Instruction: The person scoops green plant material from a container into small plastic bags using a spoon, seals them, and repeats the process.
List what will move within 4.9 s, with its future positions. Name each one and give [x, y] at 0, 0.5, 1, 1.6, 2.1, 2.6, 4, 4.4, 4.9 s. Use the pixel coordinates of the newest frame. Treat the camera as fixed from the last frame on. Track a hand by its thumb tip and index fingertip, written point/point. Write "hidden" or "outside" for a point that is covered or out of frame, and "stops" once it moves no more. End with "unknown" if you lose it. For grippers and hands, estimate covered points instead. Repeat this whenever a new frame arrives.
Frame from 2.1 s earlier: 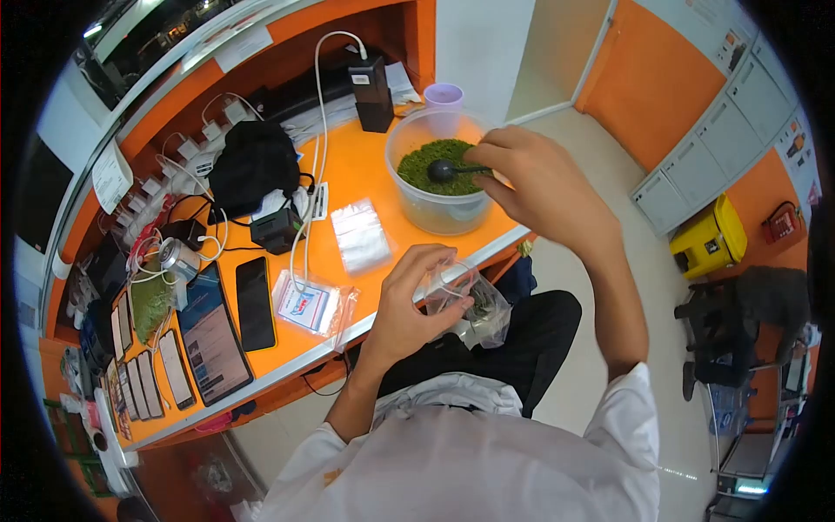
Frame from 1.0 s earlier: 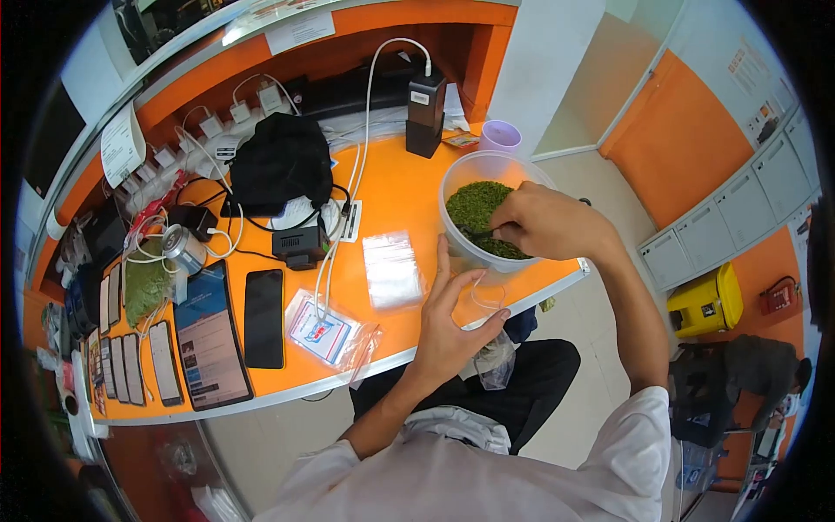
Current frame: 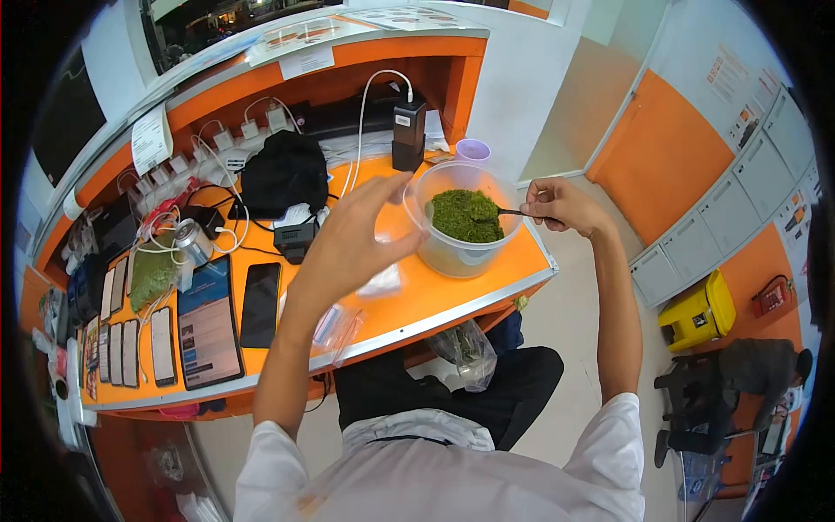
black long-handled spoon: [511, 213] [511, 207] [514, 191] [485, 172] [492, 180] [503, 169] [479, 195] [493, 219] [495, 219]
small clear zip bag: [402, 215] [442, 185] [457, 184] [465, 177] [465, 173] [454, 165] [452, 237] [481, 273] [506, 299]
left hand: [415, 236]/[404, 175] [443, 205]/[449, 159] [451, 201]/[467, 156] [470, 195]/[478, 128] [482, 194]/[475, 161] [475, 181]/[458, 157] [465, 274]/[483, 244] [480, 252]/[484, 245] [501, 280]/[508, 270]
right hand: [523, 205]/[535, 206] [520, 208]/[533, 210] [531, 192]/[538, 199] [506, 177]/[498, 169] [515, 185]/[508, 176] [538, 174]/[530, 164] [486, 211]/[484, 210] [514, 253]/[512, 249] [529, 282]/[525, 277]

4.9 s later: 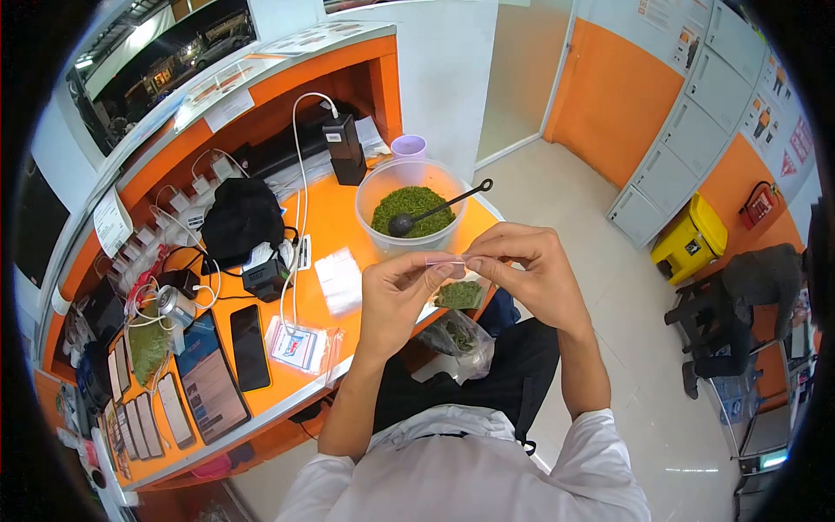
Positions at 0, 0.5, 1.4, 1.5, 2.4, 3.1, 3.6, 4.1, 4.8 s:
small clear zip bag: [457, 284] [461, 286] [486, 351] [484, 358] hidden hidden hidden hidden hidden
small clear zip bag: hidden hidden hidden hidden [337, 282] [398, 296] [451, 330] [440, 350] [443, 354]
left hand: [447, 268]/[453, 255] [451, 270]/[456, 265] [478, 338]/[485, 343] [473, 345]/[480, 348] [397, 380]/[401, 371] [414, 361]/[420, 348] [426, 346]/[435, 346] [430, 349]/[431, 351] [435, 354]/[430, 356]
right hand: [473, 262]/[468, 258] [470, 274]/[465, 267] [495, 345]/[505, 348] [492, 357]/[501, 358] [366, 316]/[361, 302] [412, 290]/[411, 289] [479, 318]/[475, 319] [435, 363]/[436, 346] [441, 357]/[437, 346]

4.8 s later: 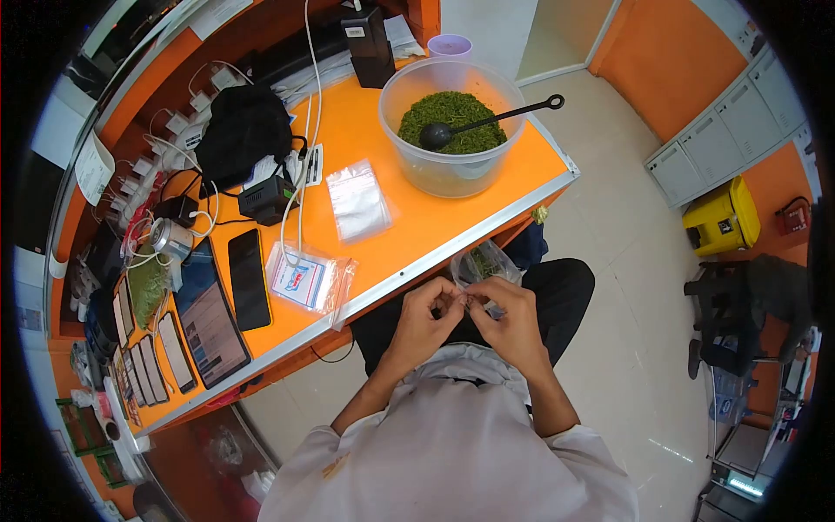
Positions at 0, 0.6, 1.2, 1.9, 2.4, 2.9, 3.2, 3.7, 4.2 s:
black long-handled spoon: [491, 120] [491, 120] [491, 120] [491, 120] [491, 120] [471, 134] [464, 148] [464, 149] [488, 105]
small clear zip bag: [475, 301] [468, 297] [490, 293] [500, 301] [444, 277] [438, 241] [447, 245] [449, 241] [404, 239]
left hand: [464, 299]/[458, 300] [458, 298]/[449, 303] [456, 289]/[465, 286] [497, 327]/[491, 273] [470, 309]/[462, 244] [475, 259]/[452, 201] [483, 258]/[456, 204] [482, 257]/[456, 207] [436, 255]/[407, 203]
right hand: [471, 304]/[469, 291] [471, 296]/[472, 284] [514, 296]/[515, 291] [510, 323]/[511, 290] [501, 137]/[491, 116] [489, 126]/[481, 126] [474, 137]/[463, 136] [475, 144]/[461, 143] [512, 101]/[509, 104]

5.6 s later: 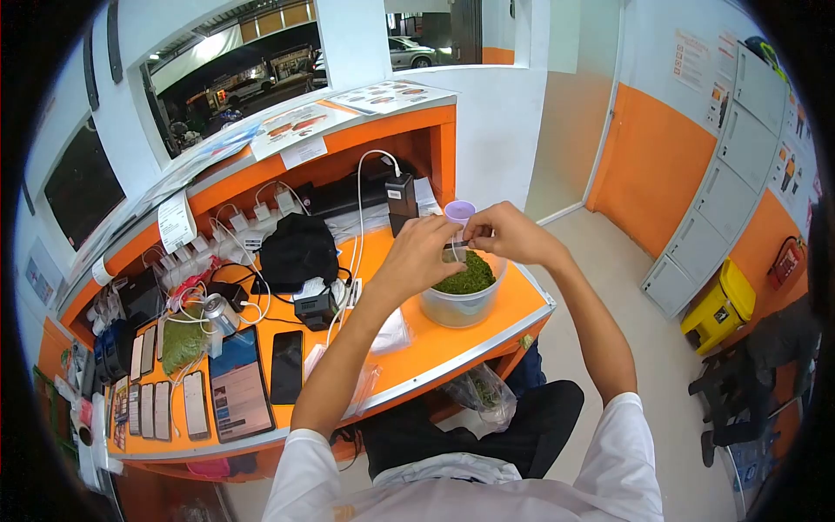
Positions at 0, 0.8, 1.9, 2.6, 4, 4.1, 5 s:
black long-handled spoon: [465, 243] [482, 224] [466, 277] stops
small clear zip bag: [454, 251] [435, 233] [470, 314] [501, 381] [502, 407] [501, 408] [488, 406]
left hand: [460, 269]/[461, 223] [455, 243]/[438, 220] [471, 300]/[476, 287] [505, 369]/[505, 362] [490, 390]/[491, 391] [491, 394]/[493, 395] [481, 402]/[488, 397]
right hand: [475, 243]/[472, 241] [504, 227]/[495, 219] [489, 298]/[490, 295] [517, 375]/[517, 364] [507, 401]/[506, 397] [506, 404]/[505, 401] [497, 402]/[500, 402]

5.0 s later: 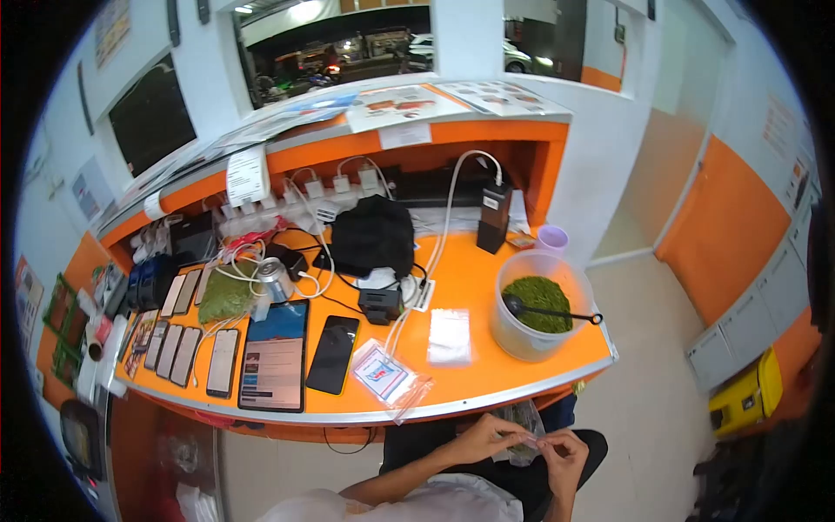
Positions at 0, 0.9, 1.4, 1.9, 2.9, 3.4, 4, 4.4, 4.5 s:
small clear zip bag: [527, 446] [528, 453] [528, 453] [529, 424] hidden hidden hidden hidden hidden
small clear zip bag: hidden hidden hidden hidden [448, 337] [488, 353] [526, 389] [555, 416] [555, 417]
small clear zip bag: hidden hidden hidden hidden hidden hidden [503, 371] [531, 373] [531, 373]
left hand: [523, 440]/[530, 437] [525, 448]/[528, 444] [519, 448]/[522, 448] [503, 438]/[511, 424] [468, 449]/[472, 442] [488, 422]/[499, 406] [497, 416]/[508, 399] [523, 412]/[537, 398] [513, 403]/[525, 387]
right hand: [537, 444]/[540, 445] [528, 456]/[534, 456] [531, 459]/[537, 463] [538, 428]/[540, 429] [463, 366]/[463, 362] [499, 363]/[500, 359] [553, 390]/[555, 389] [574, 421]/[575, 419] [572, 422]/[573, 420]

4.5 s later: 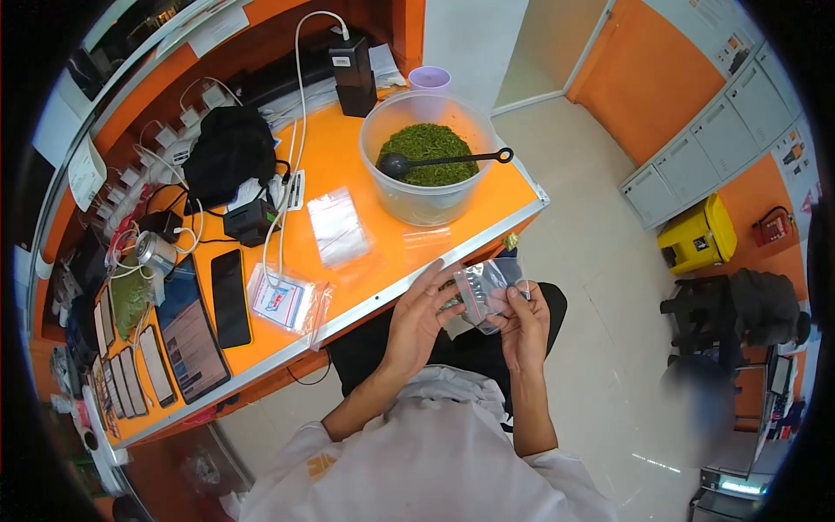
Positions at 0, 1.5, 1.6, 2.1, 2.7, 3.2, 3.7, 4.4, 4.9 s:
small clear zip bag: [489, 290] [486, 300] [478, 305] [455, 313] [451, 321] [449, 322] [447, 322] [455, 323] [450, 348]
left hand: [430, 286]/[442, 260] [455, 313]/[459, 316] [454, 315]/[456, 317] [454, 324]/[455, 325] [447, 328]/[444, 329] [440, 320]/[435, 329] [435, 318]/[425, 303] [435, 309]/[432, 316] [464, 372]/[464, 320]
right hand: [514, 290]/[514, 286] [501, 304]/[503, 298] [508, 300]/[521, 289] [458, 335]/[460, 319] [456, 336]/[453, 325] [451, 327]/[452, 320] [458, 325]/[462, 316] [472, 336]/[473, 315] [463, 357]/[459, 341]

